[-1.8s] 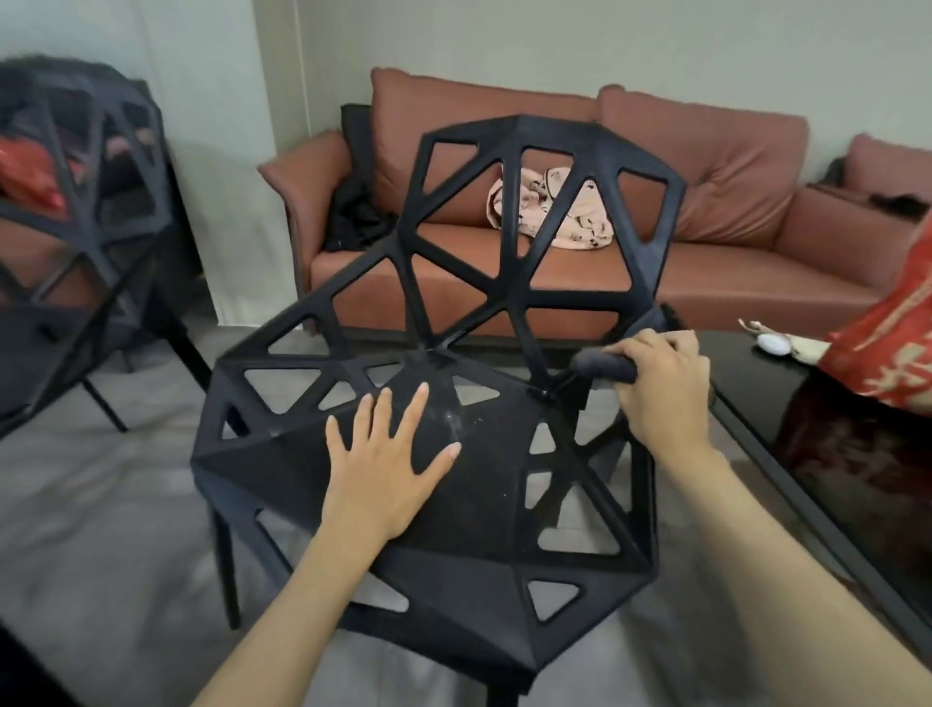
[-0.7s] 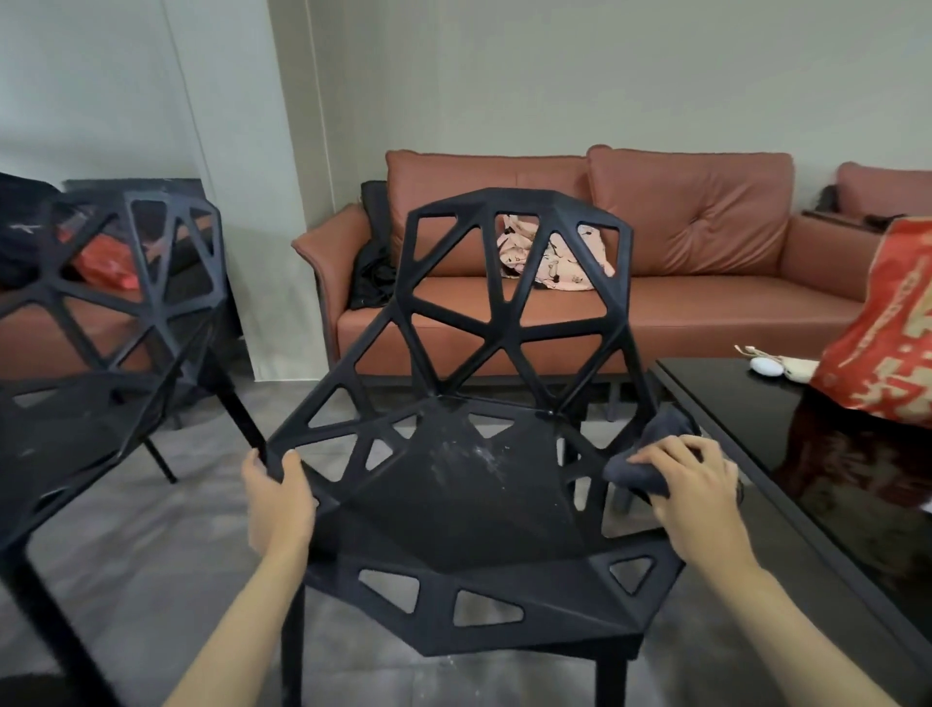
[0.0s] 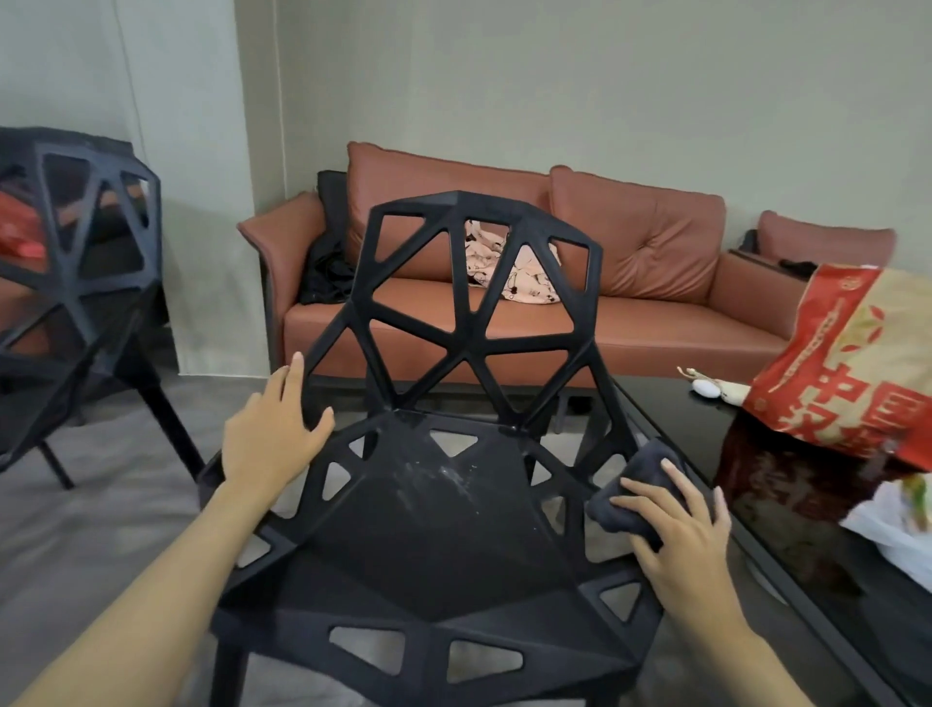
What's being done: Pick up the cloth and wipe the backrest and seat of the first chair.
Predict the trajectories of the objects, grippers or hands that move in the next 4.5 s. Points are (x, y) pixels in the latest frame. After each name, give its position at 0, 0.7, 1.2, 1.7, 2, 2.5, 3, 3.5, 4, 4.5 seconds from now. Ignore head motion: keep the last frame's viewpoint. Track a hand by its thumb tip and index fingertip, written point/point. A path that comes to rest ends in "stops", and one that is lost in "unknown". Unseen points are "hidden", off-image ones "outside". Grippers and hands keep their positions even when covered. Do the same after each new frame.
grey and yellow-green cloth: (638, 488) (577, 366) (599, 390) (523, 429) (551, 447) (548, 455) (558, 437) (535, 464) (553, 474) (611, 569)
left hand: (328, 423)/(295, 371) (329, 415)/(291, 368) (328, 418)/(291, 370) (324, 417)/(291, 369) (325, 420)/(292, 369) (375, 449)/(353, 402) (435, 504)/(417, 466) (440, 508)/(418, 460) (437, 505)/(416, 459) (432, 507)/(410, 461)
right hand: (634, 543)/(615, 509) (605, 393)/(584, 360) (556, 411)/(551, 404) (537, 422)/(524, 416) (570, 439)/(555, 435) (573, 460)/(555, 450) (588, 435)/(545, 421) (547, 462)/(539, 453) (546, 443)/(537, 437) (576, 539)/(556, 536)

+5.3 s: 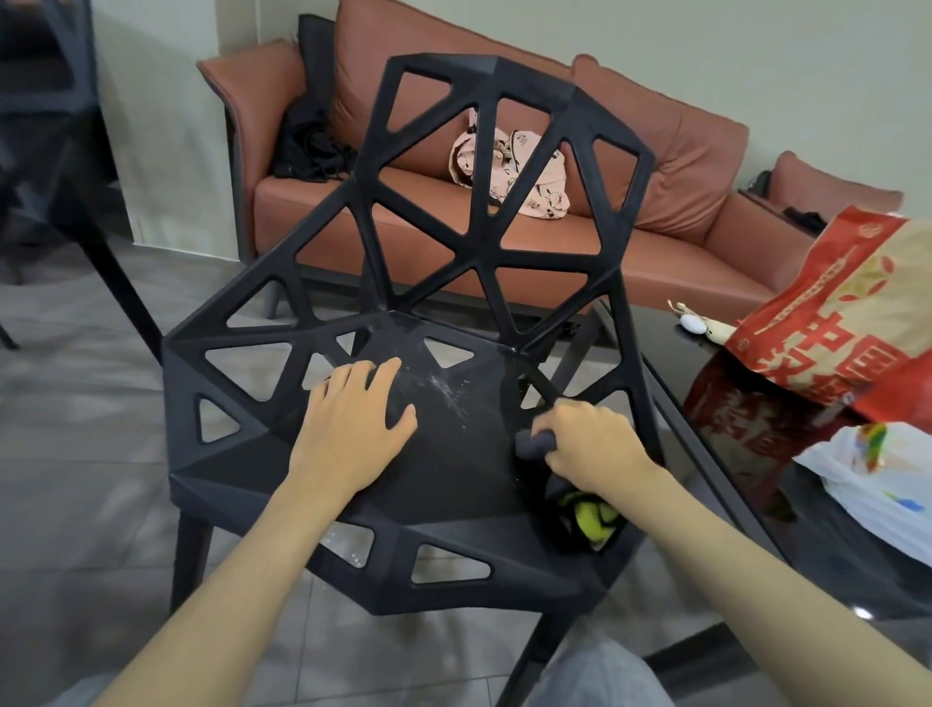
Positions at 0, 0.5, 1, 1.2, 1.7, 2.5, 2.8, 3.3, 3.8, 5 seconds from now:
grey and yellow-green cloth: (571, 496) (609, 550) (573, 475) (583, 555) (589, 547) (601, 470) (629, 492) (636, 414) (627, 443) (570, 566)
right hand: (555, 446)/(540, 445) (583, 520)/(560, 519) (565, 432)/(554, 422) (564, 493)/(544, 482) (569, 492)/(569, 480) (608, 434)/(610, 417) (617, 443)/(616, 434) (631, 361)/(632, 352) (621, 408)/(613, 396) (566, 557)/(572, 526)

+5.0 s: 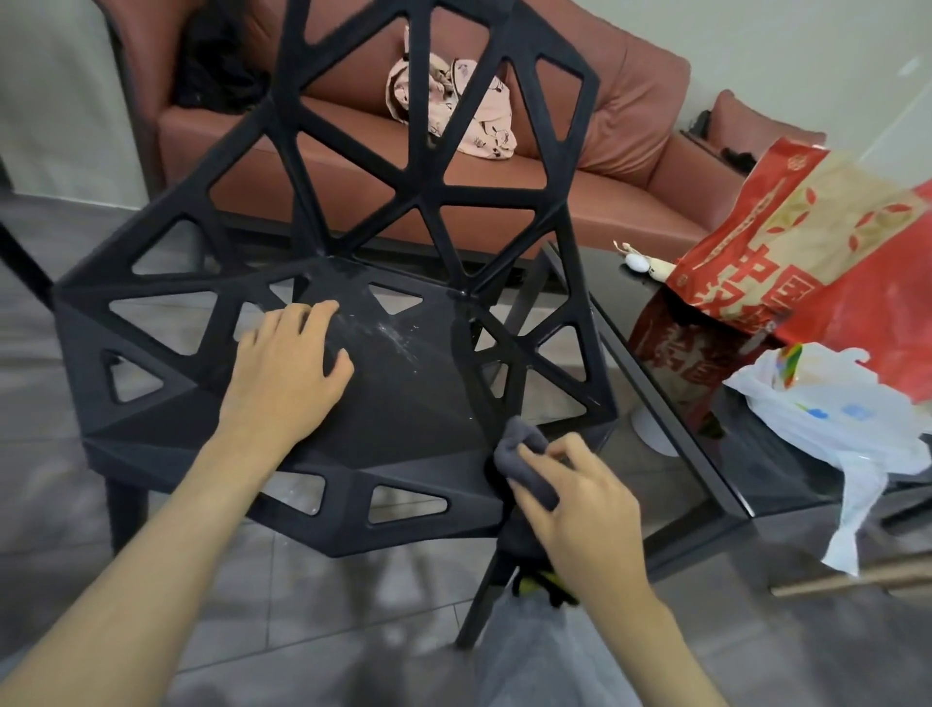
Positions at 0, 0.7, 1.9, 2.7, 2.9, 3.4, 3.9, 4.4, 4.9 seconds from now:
grey and yellow-green cloth: (524, 493) (377, 490) (488, 428) (507, 438) (406, 450) (389, 458) (378, 435) (348, 454) (467, 418)
black geometric lattice chair: (384, 312) (391, 316) (406, 295) (407, 295) (405, 296) (406, 295) (399, 293) (403, 295) (410, 292)
left hand: (343, 350)/(329, 303) (318, 335)/(310, 299) (179, 301)/(197, 315) (191, 295)/(202, 304) (184, 300)/(201, 309) (199, 256)/(197, 297) (202, 250)/(200, 285) (207, 254)/(207, 286) (221, 246)/(198, 261)
right hand: (520, 485)/(525, 456) (370, 474)/(383, 451) (486, 409)/(492, 393) (521, 405)/(531, 390) (406, 406)/(429, 387) (391, 404)/(404, 378) (380, 388)/(395, 372) (341, 399)/(349, 377) (445, 351)/(450, 353)

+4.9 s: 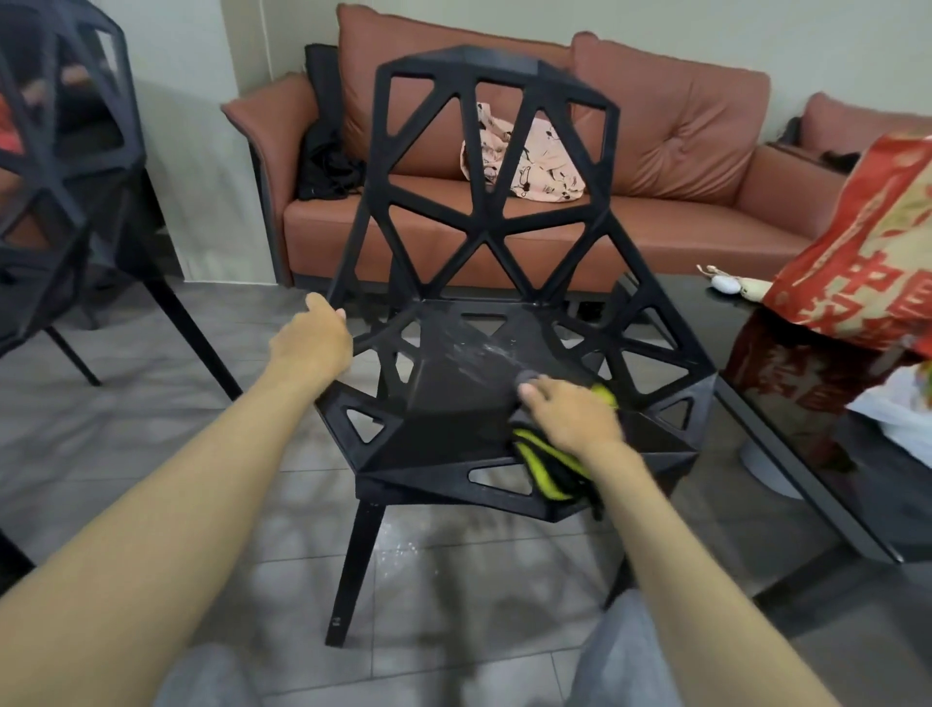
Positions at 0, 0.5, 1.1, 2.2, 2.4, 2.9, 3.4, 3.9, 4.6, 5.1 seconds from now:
grey and yellow-green cloth: (550, 449) (553, 439) (528, 465) (410, 458) (502, 411) (416, 439) (460, 430) (468, 401) (471, 379) (386, 385)
black geometric lattice chair: (489, 332) (490, 335) (470, 346) (451, 356) (452, 357) (453, 354) (452, 351) (456, 344) (464, 344) (470, 342)
left hand: (336, 307)/(319, 320) (340, 311)/(337, 304) (310, 345)/(319, 321) (301, 291)/(273, 235) (294, 292)/(272, 236) (295, 297)/(273, 240) (293, 292)/(272, 240) (297, 292)/(281, 245) stops
right hand: (525, 385)/(530, 387) (530, 391)/(534, 372) (497, 419)/(508, 394) (384, 414)/(386, 377) (486, 375)/(490, 350) (396, 396)/(392, 368) (429, 396)/(419, 370) (445, 368)/(444, 343) (460, 346)/(456, 331) (384, 342)/(386, 334)

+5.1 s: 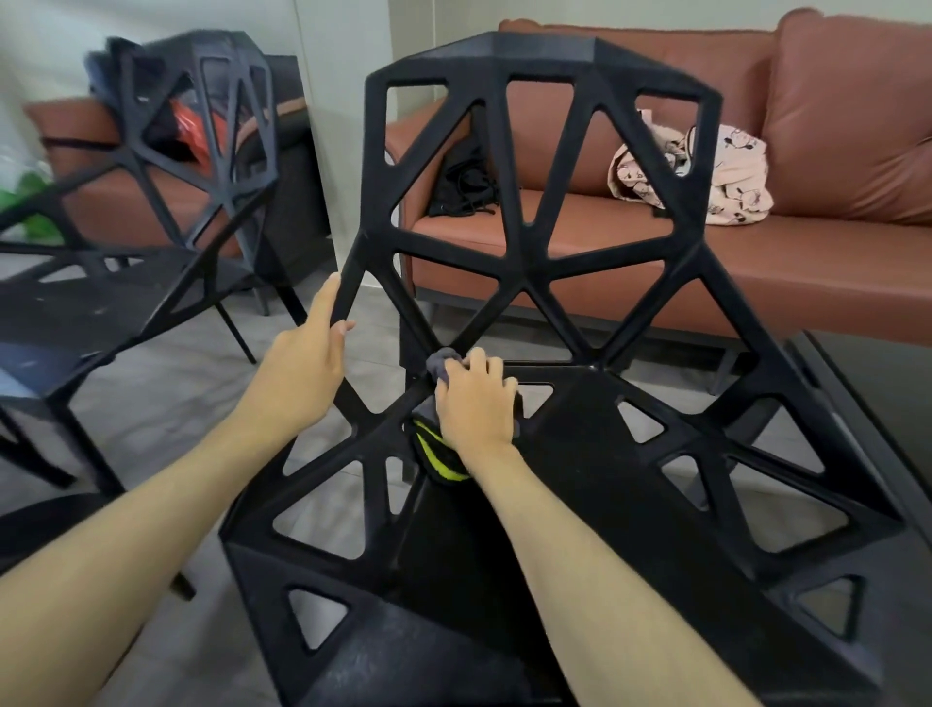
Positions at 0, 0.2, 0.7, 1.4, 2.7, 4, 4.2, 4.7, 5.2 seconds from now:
grey and yellow-green cloth: (440, 430) (479, 427) (453, 457) (450, 532) (435, 442) (382, 505) (278, 609) (349, 560) (309, 600)
black geometric lattice chair: (530, 405) (529, 406) (519, 410) (508, 422) (495, 416) (480, 425) (471, 428) (475, 429) (476, 434)
left hand: (344, 324)/(336, 269) (342, 325)/(334, 269) (341, 324)/(334, 270) (335, 336)/(325, 280) (337, 374)/(311, 310) (319, 359)/(318, 316) (292, 343)/(318, 316) (297, 374)/(306, 328) (298, 366)/(308, 321)
right hand: (445, 382)/(453, 372) (486, 383)/(490, 371) (448, 408)/(449, 394) (432, 469)/(436, 452) (436, 391)/(435, 383) (396, 431)/(408, 416) (279, 506)/(277, 506) (343, 476)/(332, 463) (286, 523)/(283, 511)

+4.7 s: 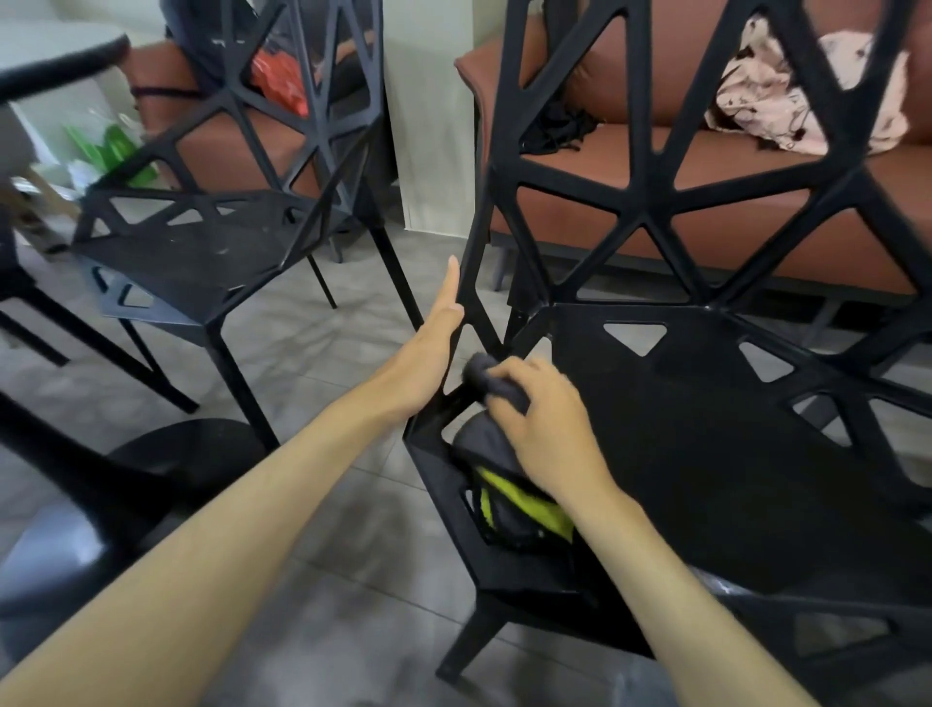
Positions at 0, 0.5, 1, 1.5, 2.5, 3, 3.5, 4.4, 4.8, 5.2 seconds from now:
grey and yellow-green cloth: (502, 469) (485, 496) (450, 560) (484, 596) (546, 543) (438, 499) (462, 494) (496, 304) (505, 233) (538, 323)
black geometric lattice chair: (638, 353) (641, 357) (642, 357) (639, 359) (649, 343) (626, 339) (626, 339) (615, 315) (613, 307) (617, 317)
left hand: (453, 301)/(453, 258) (457, 293)/(457, 251) (458, 295)/(454, 250) (466, 304)/(459, 247) (454, 275)/(464, 240) (378, 252)/(427, 242) (366, 246)/(414, 241) (460, 244)/(453, 206) (469, 266)/(465, 226) (465, 263)/(467, 229)
right hand: (492, 397)/(481, 384) (458, 432)/(455, 421) (446, 533)/(440, 492) (497, 576)/(474, 535) (534, 465)/(523, 432) (434, 426)/(437, 410) (442, 432)/(427, 411) (490, 243)/(484, 224) (506, 190)/(500, 172) (561, 301)/(553, 291)

